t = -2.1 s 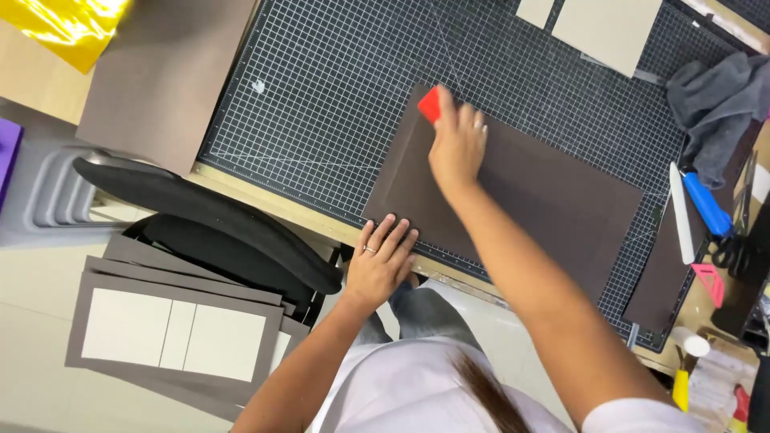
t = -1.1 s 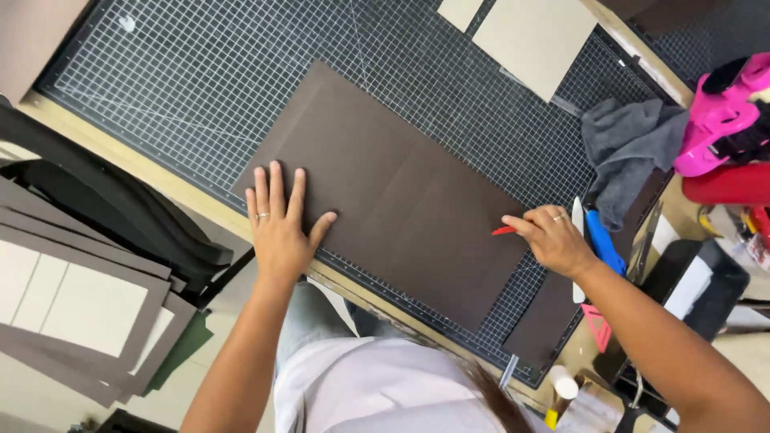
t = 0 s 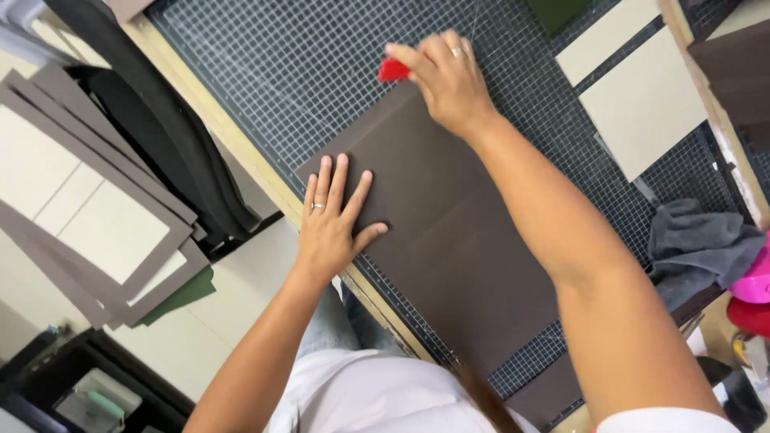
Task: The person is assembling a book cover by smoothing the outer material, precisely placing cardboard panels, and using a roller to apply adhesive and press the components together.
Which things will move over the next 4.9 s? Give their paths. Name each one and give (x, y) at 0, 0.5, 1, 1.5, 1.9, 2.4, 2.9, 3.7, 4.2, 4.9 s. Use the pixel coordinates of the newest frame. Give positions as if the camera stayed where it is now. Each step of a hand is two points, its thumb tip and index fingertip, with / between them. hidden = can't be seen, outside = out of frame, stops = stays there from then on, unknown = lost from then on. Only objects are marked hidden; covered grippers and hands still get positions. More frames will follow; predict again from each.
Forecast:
red plastic squeegee: (396, 69) (420, 154) (432, 160) (433, 162) (454, 165) (424, 188) (437, 173) (430, 154) (423, 155) (448, 163)
left hand: (387, 228)/(370, 174) (382, 231)/(351, 173) (382, 231)/(347, 171) (384, 233)/(349, 173) (383, 233)/(351, 176) (376, 234)/(352, 191) (375, 236)/(352, 194) (367, 241)/(360, 213) (366, 241)/(359, 215) (354, 245)/(359, 219)
right hand: (415, 66)/(391, 50) (433, 152)/(409, 147) (448, 155)/(424, 156) (448, 154)/(430, 157) (468, 174)/(456, 148) (435, 203)/(430, 174) (444, 187)/(446, 156) (440, 173)/(447, 139) (428, 175)/(438, 140) (449, 180)/(467, 146)

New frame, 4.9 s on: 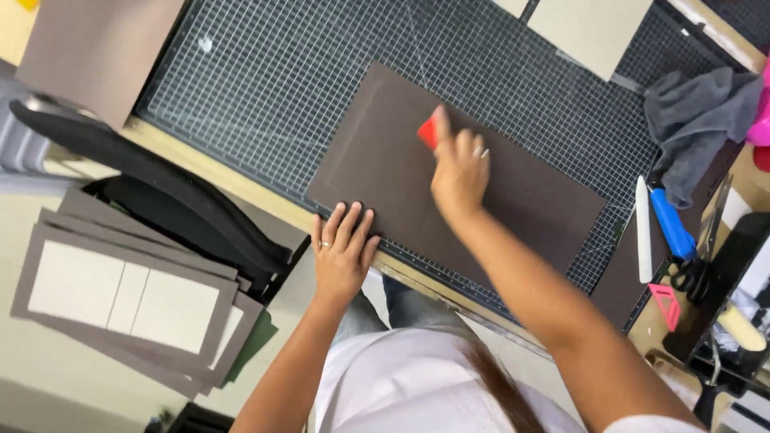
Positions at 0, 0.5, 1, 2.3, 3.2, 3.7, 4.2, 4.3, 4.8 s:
red plastic squeegee: (430, 132) (394, 179) (420, 108) (393, 106) (389, 78) (388, 89) (397, 69) (410, 66) (401, 140)
left hand: (378, 237)/(372, 213) (372, 238)/(371, 211) (366, 244)/(367, 217) (360, 250)/(364, 223) (356, 248)/(361, 221) (358, 249)/(362, 220) (359, 251)/(362, 223) (359, 253)/(361, 223) (409, 225)/(407, 192)
right hand: (437, 148)/(439, 110) (410, 193)/(396, 164) (432, 125)/(430, 90) (410, 124)/(402, 82) (413, 98)/(392, 56) (403, 108)/(391, 71) (408, 88)/(402, 48) (417, 84)/(417, 41) (419, 136)/(397, 126)

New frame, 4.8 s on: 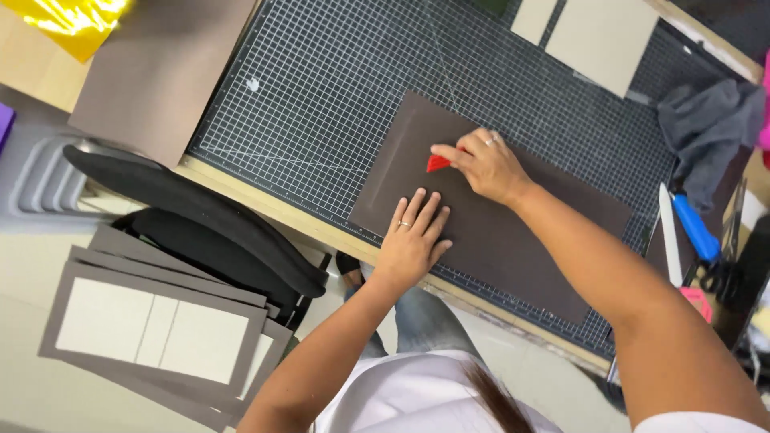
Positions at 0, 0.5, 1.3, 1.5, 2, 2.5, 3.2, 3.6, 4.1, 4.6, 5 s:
red plastic squeegee: (439, 161) (405, 114) (435, 103) (467, 167) (442, 128) (435, 115) (401, 199) (434, 230) (660, 291) (651, 301) (651, 301)
left hand: (451, 241)/(447, 209) (456, 228)/(447, 199) (447, 240)/(440, 212) (442, 247)/(435, 220) (441, 247)/(434, 221) (442, 248)/(435, 222) (435, 270)/(431, 246) (431, 289)/(432, 262) outside unknown
right hand: (455, 156)/(435, 149) (412, 100)/(400, 106) (442, 113)/(432, 78) (475, 170)/(458, 157) (451, 130)/(439, 120) (442, 116)/(432, 106) (415, 208)/(401, 187) (444, 243)/(449, 216) (645, 296)/(685, 293) (618, 270)/(633, 255) (606, 220)/(624, 198)

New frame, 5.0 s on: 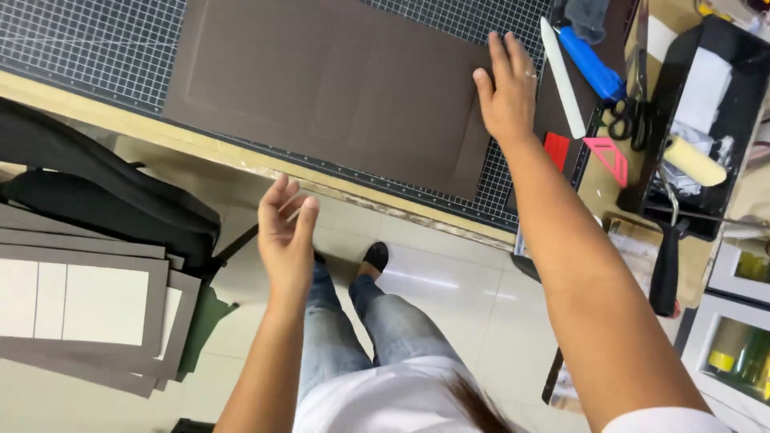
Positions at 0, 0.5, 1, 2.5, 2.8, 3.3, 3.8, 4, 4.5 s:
brown cover sheet with glued panels: (331, 84) (331, 84) (332, 118) (62, 253) stops
left hand: (307, 207)/(283, 185) (332, 189)/(300, 173) (317, 186)/(291, 188) (0, 273)/outside outside outside outside outside outside
right hand: (479, 75)/(491, 41) (504, 92)/(520, 64) (453, 124)/(461, 102) (370, 354)/(375, 332) (367, 369)/(378, 374) (321, 243)/(321, 221) (135, 9)/outside (260, 28)/(214, 4) (531, 44)/(536, 34)

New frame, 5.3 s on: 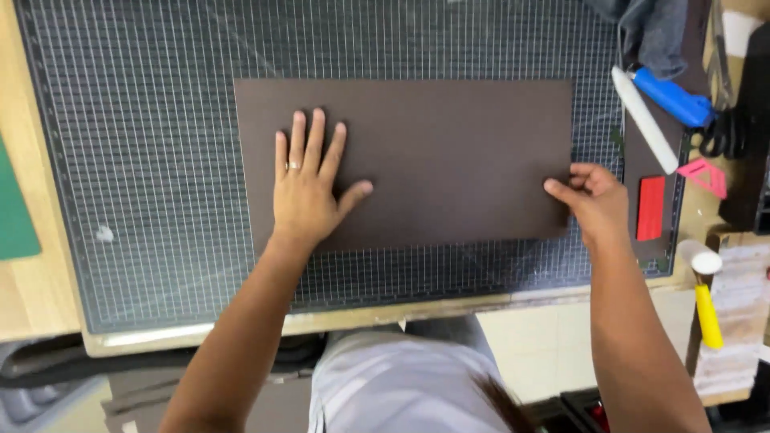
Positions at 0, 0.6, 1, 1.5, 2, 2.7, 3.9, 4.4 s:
square cream cardboard panel: outside outside outside (490, 12) (503, 145) (502, 155) (515, 157) (518, 157)
square cream cardboard panel: hidden hidden hidden (477, 25) (372, 141) (346, 152) stops
narrow cream cardboard spine strip: outside outside outside outside outside outside (431, 142) (439, 151)
left hand: (369, 185)/(341, 123) (408, 41)/outside outside (431, 56)/(407, 38) (321, 181)/(308, 169) outside (439, 200)/(417, 157) (446, 200)/(427, 165)
right hand: (551, 181)/(571, 167) (536, 45)/(547, 27) outside (520, 81)/(530, 66) (544, 174)/(547, 166) (542, 178)/(546, 173) (554, 179)/(561, 171) (550, 179)/(558, 170)

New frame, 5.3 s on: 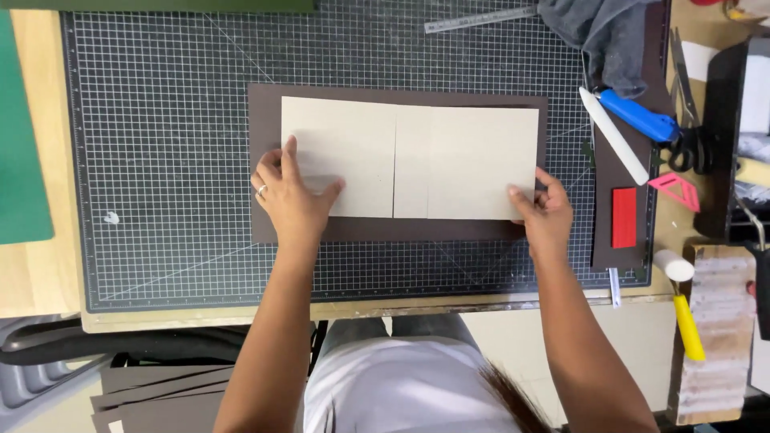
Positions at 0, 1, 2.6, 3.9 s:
square cream cardboard panel: (482, 164) (479, 165) (515, 178) (515, 178)
square cream cardboard panel: (339, 158) (337, 163) (390, 181) (390, 181)
glue roller with black handle: (758, 235) (758, 235) (761, 237) outside
left hand: (339, 191)/(292, 145) (320, 193)/(289, 158) outside (717, 245)/(720, 244)
right hand: (513, 192)/(535, 174) (508, 192)/(535, 176) (739, 292)/outside outside

